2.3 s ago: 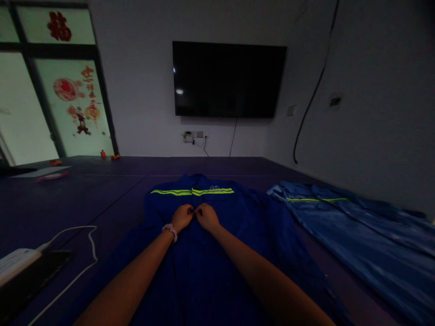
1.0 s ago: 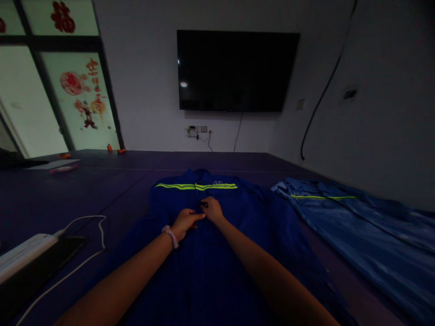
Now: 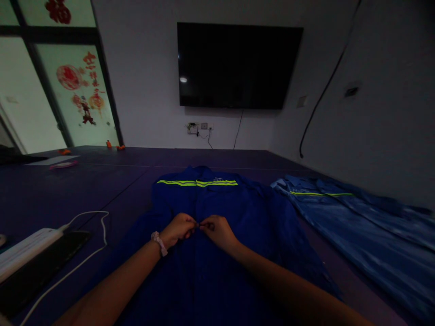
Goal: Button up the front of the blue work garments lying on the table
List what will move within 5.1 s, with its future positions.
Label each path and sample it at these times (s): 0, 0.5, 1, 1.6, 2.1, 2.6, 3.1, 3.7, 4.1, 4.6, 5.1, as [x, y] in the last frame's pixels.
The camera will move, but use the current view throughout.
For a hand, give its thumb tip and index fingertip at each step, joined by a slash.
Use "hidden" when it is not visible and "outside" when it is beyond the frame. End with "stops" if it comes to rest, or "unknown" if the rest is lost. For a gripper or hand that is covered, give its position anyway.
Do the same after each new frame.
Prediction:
right hand: [202, 228]/[198, 227] [200, 229]/[201, 230] [203, 228]/[201, 230] [206, 229]/[205, 230] [207, 229]/[204, 230] [207, 222]/[206, 232] stops

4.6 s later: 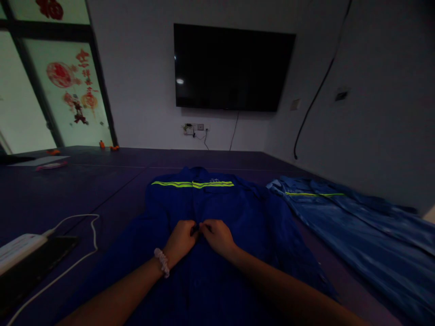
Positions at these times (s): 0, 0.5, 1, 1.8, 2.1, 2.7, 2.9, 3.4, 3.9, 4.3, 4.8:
left hand: [199, 231]/[196, 238] [199, 232]/[195, 240] [199, 231]/[193, 239] [197, 231]/[200, 236] [196, 230]/[200, 233] [206, 238]/[200, 238] [212, 259]/[197, 263] [205, 296]/[190, 287] [202, 294]/[191, 289] [201, 289]/[190, 288] [206, 274]/[194, 285]
right hand: [201, 225]/[202, 236] [201, 225]/[202, 235] [201, 225]/[202, 236] [202, 224]/[205, 236] [202, 224]/[204, 236] [202, 220]/[200, 231] [202, 220]/[200, 230] [202, 221]/[199, 231] [201, 225]/[199, 236] [199, 274]/[205, 282] [197, 288]/[202, 284]

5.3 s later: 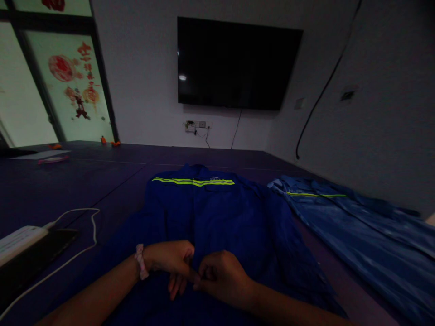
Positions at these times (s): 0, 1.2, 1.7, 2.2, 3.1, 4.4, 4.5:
left hand: [201, 286]/[187, 290] [194, 294]/[187, 292] [200, 300]/[190, 292] [202, 291]/[186, 285] [202, 290]/[184, 288] [197, 287]/[186, 291] [196, 287]/[187, 290]
right hand: [195, 290]/[199, 282] [201, 285]/[200, 287] [201, 283]/[199, 288] [202, 274]/[204, 289] stops

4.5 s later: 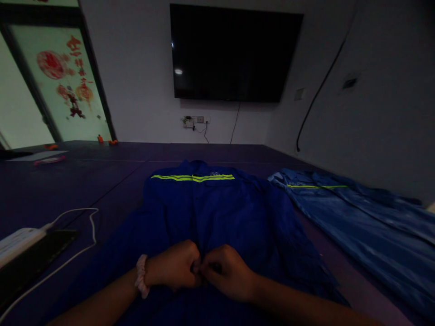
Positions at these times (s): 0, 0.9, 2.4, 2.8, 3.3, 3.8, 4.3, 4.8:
right hand: [205, 271]/[203, 281] [202, 268]/[199, 266] [203, 273]/[198, 273] [207, 274]/[192, 277] [209, 276]/[196, 277] [212, 275]/[202, 274] stops

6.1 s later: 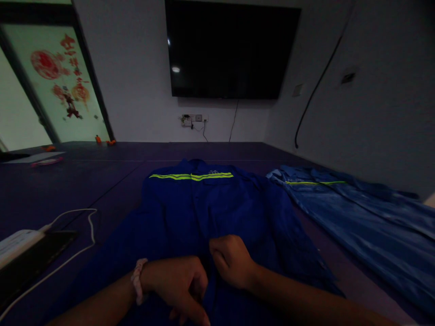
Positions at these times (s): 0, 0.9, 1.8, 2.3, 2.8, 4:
left hand: outside/[189, 320] outside outside outside outside outside
right hand: [216, 255]/[216, 264] [218, 248]/[221, 257] outside/[214, 320] outside outside outside

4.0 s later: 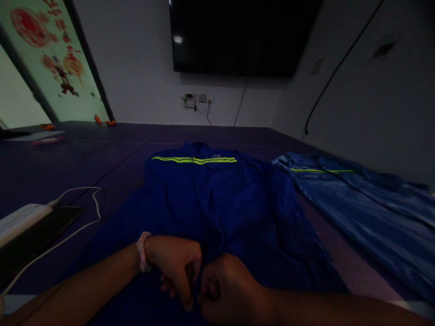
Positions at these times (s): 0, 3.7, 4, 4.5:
left hand: [186, 320]/[185, 299] [188, 275]/[187, 287] [202, 181]/[197, 187] [195, 169]/[191, 167]
right hand: [206, 302]/[206, 304] [207, 241]/[202, 243] [215, 211]/[210, 210] [197, 170]/[197, 173]

